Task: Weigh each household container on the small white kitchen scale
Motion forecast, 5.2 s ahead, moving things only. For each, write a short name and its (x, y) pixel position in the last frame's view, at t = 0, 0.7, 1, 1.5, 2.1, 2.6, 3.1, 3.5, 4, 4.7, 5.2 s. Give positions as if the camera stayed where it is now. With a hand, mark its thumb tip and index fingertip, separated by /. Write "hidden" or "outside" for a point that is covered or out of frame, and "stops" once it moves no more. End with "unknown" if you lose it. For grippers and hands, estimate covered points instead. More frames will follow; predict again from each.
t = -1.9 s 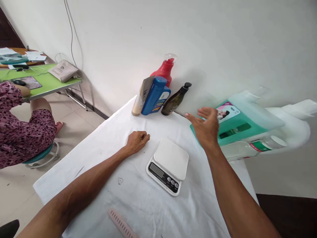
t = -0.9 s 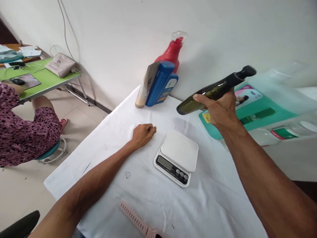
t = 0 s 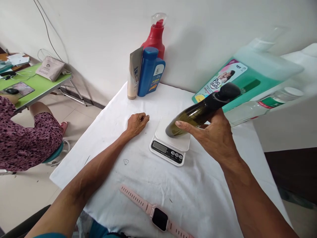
dark olive pump bottle: (197, 114) (196, 115) (196, 115) (196, 115) (195, 115) (246, 115) (244, 113) (242, 112) (279, 94) stops
gold squeeze tube: (135, 73) (135, 73) (135, 73) (135, 73) (135, 73) (135, 73) (135, 73) (135, 73) (135, 73) (174, 79) (227, 86)
left hand: (147, 116)/(140, 121) (147, 117)/(140, 122) (148, 116)/(141, 122) (148, 116)/(141, 122) (148, 116)/(140, 122) (148, 116)/(140, 122) (148, 116)/(140, 122) (148, 117)/(141, 123) (147, 118)/(142, 124) (147, 119)/(146, 125) (148, 113)/(144, 123)
right hand: (175, 120)/(195, 107) (225, 140)/(207, 144) (222, 139)/(204, 144) (217, 139)/(202, 145) (166, 121)/(201, 108) (206, 117)/(243, 117) (214, 114)/(247, 113) (209, 114)/(247, 112) (136, 90)/(150, 85) unknown

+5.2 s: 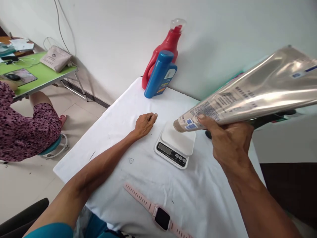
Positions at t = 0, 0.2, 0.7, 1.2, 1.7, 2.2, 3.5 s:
gold squeeze tube: (245, 96) (250, 112) (234, 116) (233, 117) (233, 117) (233, 117) (295, 138)
left hand: (156, 114)/(152, 124) (161, 116)/(156, 127) (165, 119)/(158, 130) stops
right hand: (198, 113)/(200, 114) (201, 126)/(203, 129) (195, 129)/(196, 130) (229, 153)/(207, 153) (222, 151)/(202, 153) (225, 149)/(216, 146) (252, 138)/(259, 142)

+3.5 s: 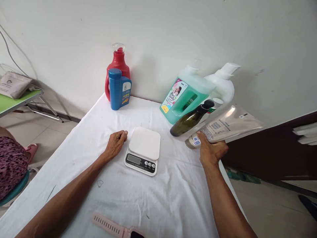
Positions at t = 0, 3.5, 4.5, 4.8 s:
gold squeeze tube: (222, 126) (202, 127) stops
blue motor oil bottle: (119, 90) (157, 120) (158, 124) (158, 124)
right hand: (198, 132)/(205, 133) (152, 124)/(172, 119) (192, 158)/(183, 159) (184, 163)/(175, 167)

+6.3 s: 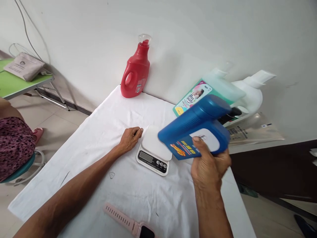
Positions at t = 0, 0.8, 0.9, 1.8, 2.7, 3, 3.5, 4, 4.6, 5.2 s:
blue motor oil bottle: (196, 132) (220, 144) (220, 144) stops
red detergent jug: (136, 73) (136, 73) (136, 73) (132, 78) (178, 112) (185, 117) (185, 118) (182, 118) stops
left hand: (142, 129)/(137, 138) (142, 128)/(137, 137) (140, 125)/(135, 134) (135, 75)/(126, 84) (181, 104)/(143, 117) (190, 113)/(154, 121) (189, 119)/(156, 124) (172, 108)/(158, 118) (132, 114)/(129, 129) (135, 116)/(130, 129)
right hand: (193, 136)/(207, 131) (207, 146)/(233, 152) unknown

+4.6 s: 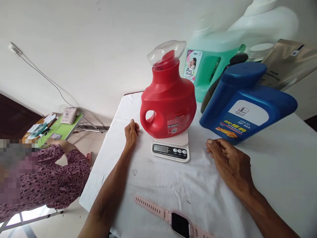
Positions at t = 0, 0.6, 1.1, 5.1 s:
translucent green detergent jug: (209, 64) (209, 64) (209, 64) (200, 74)
left hand: (132, 118)/(138, 130) (136, 119)/(138, 131) (135, 112)/(140, 109) (207, 61)/(194, 58)
right hand: (208, 140)/(207, 149) (205, 141)/(207, 148) (184, 131)/(199, 113) unknown

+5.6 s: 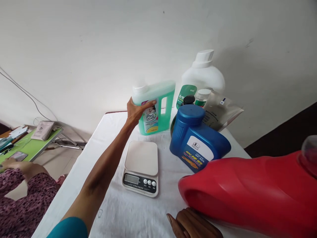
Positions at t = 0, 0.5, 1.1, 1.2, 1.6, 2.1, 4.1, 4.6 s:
translucent green detergent jug: (155, 108) (129, 114) (140, 131) (140, 131) (142, 132) (146, 129) (112, 108) (112, 106)
left hand: (156, 101)/(146, 98) (119, 111)/(112, 97) (124, 138)/(122, 123) (124, 139)/(123, 124) (100, 138)/(114, 124) (106, 146)/(114, 152) (98, 114)/(89, 109) (104, 109)/(95, 106)

